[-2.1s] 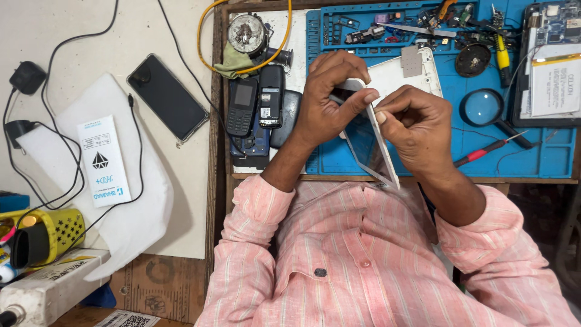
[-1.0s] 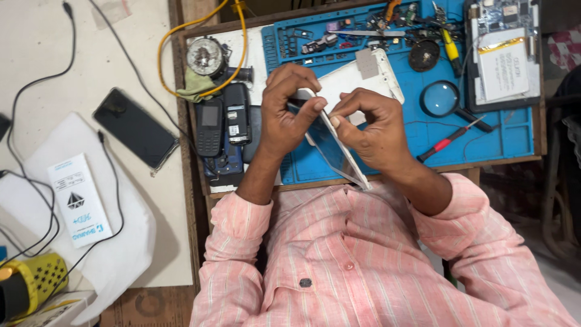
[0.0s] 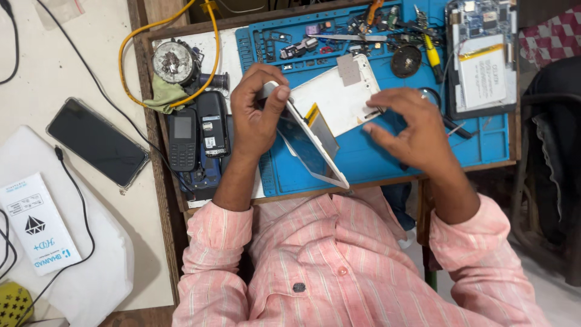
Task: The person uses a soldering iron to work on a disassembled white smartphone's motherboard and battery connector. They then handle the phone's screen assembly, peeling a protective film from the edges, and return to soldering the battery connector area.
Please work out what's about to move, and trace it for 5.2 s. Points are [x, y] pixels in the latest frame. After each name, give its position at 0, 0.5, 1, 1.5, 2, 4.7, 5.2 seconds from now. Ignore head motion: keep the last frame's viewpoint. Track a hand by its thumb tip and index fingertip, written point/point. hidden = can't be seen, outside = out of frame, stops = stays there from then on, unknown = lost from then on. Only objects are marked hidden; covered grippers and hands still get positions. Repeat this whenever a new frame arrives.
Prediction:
white tablet body with exposed motherboard: [307, 139] [319, 124] [295, 115] [292, 105] [304, 93] [302, 84] [302, 84]
silver battery with yellow edges: [321, 130] [348, 113] [340, 131] [311, 149] [312, 139] [329, 128] [311, 130]
left hand: [287, 90]/[284, 96] [323, 102]/[305, 90] [267, 71]/[276, 82] [259, 100]/[261, 67] [280, 72]/[271, 37] [343, 144]/[350, 119] [197, 89]/[189, 66]
right hand: [367, 126]/[371, 102] [349, 142]/[346, 99] [346, 141]/[347, 127] [309, 168]/[300, 154] [308, 159]/[309, 130] outside [468, 109]/[436, 106]

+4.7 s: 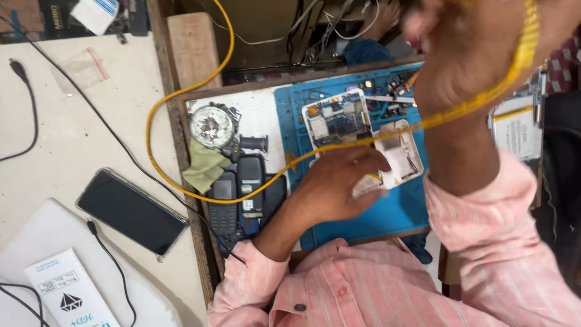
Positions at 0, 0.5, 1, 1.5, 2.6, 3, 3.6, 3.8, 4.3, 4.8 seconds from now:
silver battery with yellow edges: [367, 183] [338, 183] stops
yellow soldering iron: hidden [450, 155] [453, 142] [408, 163] [388, 162] [387, 164] [391, 163] [390, 163] [396, 148] [342, 147]
dark solder wire spool: [254, 144] [254, 144] [252, 144] [259, 134] [269, 136] [273, 136] [263, 142] [263, 144] [268, 150] [299, 167]
left hand: [382, 200]/[388, 175] [237, 156]/[230, 134] [243, 149]/[242, 133] [255, 143]/[249, 129] [268, 146]/[264, 127] [275, 145]/[270, 129] [273, 148]/[259, 131] [273, 153]/[259, 137] [284, 160]/[274, 140] [307, 175]/[307, 150]
right hand: outside [501, 164]/[466, 155] [485, 158]/[463, 143] [408, 170]/[412, 151] [379, 167]/[392, 150] [378, 167]/[391, 150] [384, 168]/[398, 152] [383, 168]/[397, 152] [400, 174]/[396, 157] [318, 166]/[337, 162]

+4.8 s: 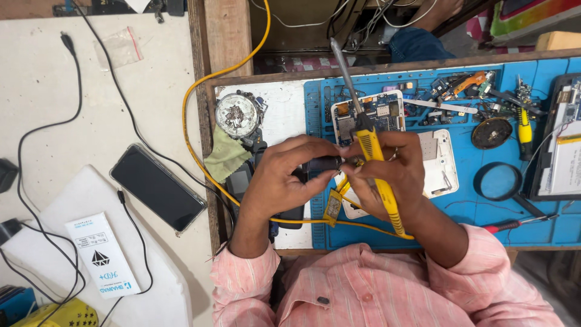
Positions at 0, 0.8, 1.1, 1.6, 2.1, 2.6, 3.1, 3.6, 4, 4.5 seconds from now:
yellow soldering iron: [371, 150] [398, 136] [398, 151] [378, 159] [386, 150] [397, 145] [394, 147] [399, 147] [390, 145] [399, 137]
dark solder wire spool: [322, 165] [323, 163] [319, 162] [322, 167] [327, 166] [324, 155] [324, 160] [313, 162] [315, 164] [320, 154]
left hand: [330, 174]/[333, 149] [335, 166]/[335, 146] [334, 167]/[332, 144] [332, 177]/[338, 151] [337, 170]/[340, 151] [331, 161]/[328, 144] [334, 169]/[326, 151] [322, 174]/[315, 153] [321, 178]/[316, 155] [327, 160]/[325, 139]
right hand: [343, 167]/[364, 166] [353, 157]/[389, 145] [355, 162]/[383, 166] [347, 165]/[368, 177] [353, 159]/[376, 168] [349, 159]/[382, 162] [348, 164]/[384, 166] [344, 171]/[387, 165] [339, 172]/[380, 158] [353, 151]/[386, 153]

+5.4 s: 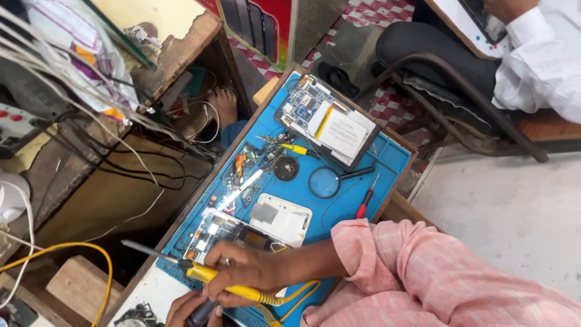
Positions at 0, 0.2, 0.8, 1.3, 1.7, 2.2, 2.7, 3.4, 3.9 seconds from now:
yellow soldering iron: [209, 276] [206, 278] [210, 271] [221, 263] [248, 220] [266, 227] [264, 233] [265, 231] [271, 176]
dark solder wire spool: [202, 313] [200, 311] [197, 307] [194, 298] [184, 292] [182, 293] [184, 292] [185, 292] [186, 286]
left hand: [221, 302]/[205, 291] [219, 305]/[203, 290] [217, 298]/[200, 289] [211, 292]/[196, 284] [199, 281]/[179, 277] stops
right hand: [220, 302]/[211, 297] [217, 306]/[208, 297] [218, 298]/[210, 289] [228, 284]/[219, 275] [246, 230]/[237, 214] [264, 237]/[265, 214] [264, 245]/[264, 220] [264, 244]/[264, 219] [278, 178]/[275, 173]

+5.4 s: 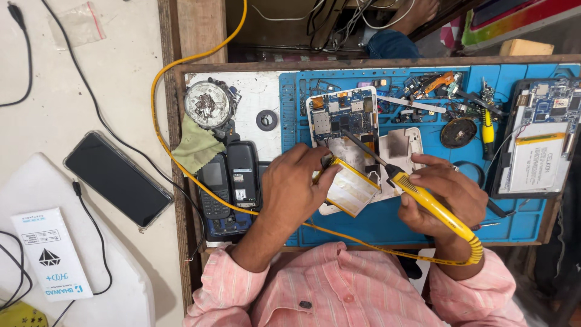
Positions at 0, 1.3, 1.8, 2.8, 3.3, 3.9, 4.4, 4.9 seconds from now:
yellow soldering iron: [413, 188] [400, 184] [408, 184] [410, 181] [407, 184] [401, 182] [398, 183] [410, 180]
left hand: [337, 168]/[327, 153] [321, 178]/[334, 161] [322, 177]/[335, 162] [339, 179]/[331, 158] [339, 180]/[333, 160] [341, 182]/[336, 161] stops
right hand: [402, 188]/[416, 173] [396, 189]/[403, 173] [406, 191]/[412, 172] [408, 192]/[417, 171] [406, 192]/[411, 173] [399, 189]/[403, 172] [394, 189]/[399, 173] [410, 191]/[416, 169]

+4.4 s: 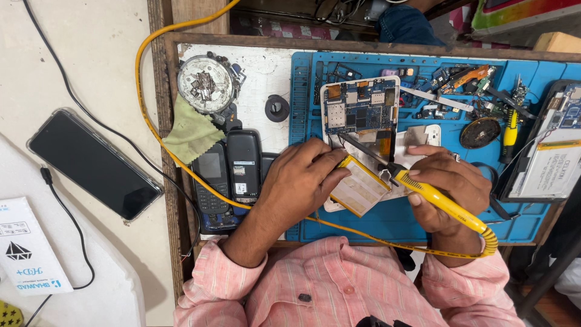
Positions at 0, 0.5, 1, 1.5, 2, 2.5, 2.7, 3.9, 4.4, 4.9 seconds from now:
silver battery with yellow edges: [358, 186] [358, 188] [350, 196] stops
yellow soldering iron: [414, 183] [428, 181] [418, 183] [416, 182] [415, 184] [418, 184] [417, 183] [414, 185] [429, 184] [429, 184]
left hand: [347, 178]/[345, 154] [349, 180]/[347, 156] [346, 188]/[347, 170] [347, 188]/[347, 170] [346, 189]/[347, 171] [347, 189]/[347, 171] [347, 189]/[348, 170] [347, 189]/[346, 172] [347, 189]/[347, 171] [348, 185]/[341, 170]
right hand: [410, 190]/[415, 172] [428, 194]/[435, 169] [416, 191]/[421, 171] [413, 188]/[419, 171] [410, 188]/[417, 174] [416, 190]/[422, 172] [414, 188]/[421, 172] [410, 189]/[418, 173] [425, 192]/[434, 172] [427, 191]/[435, 171]

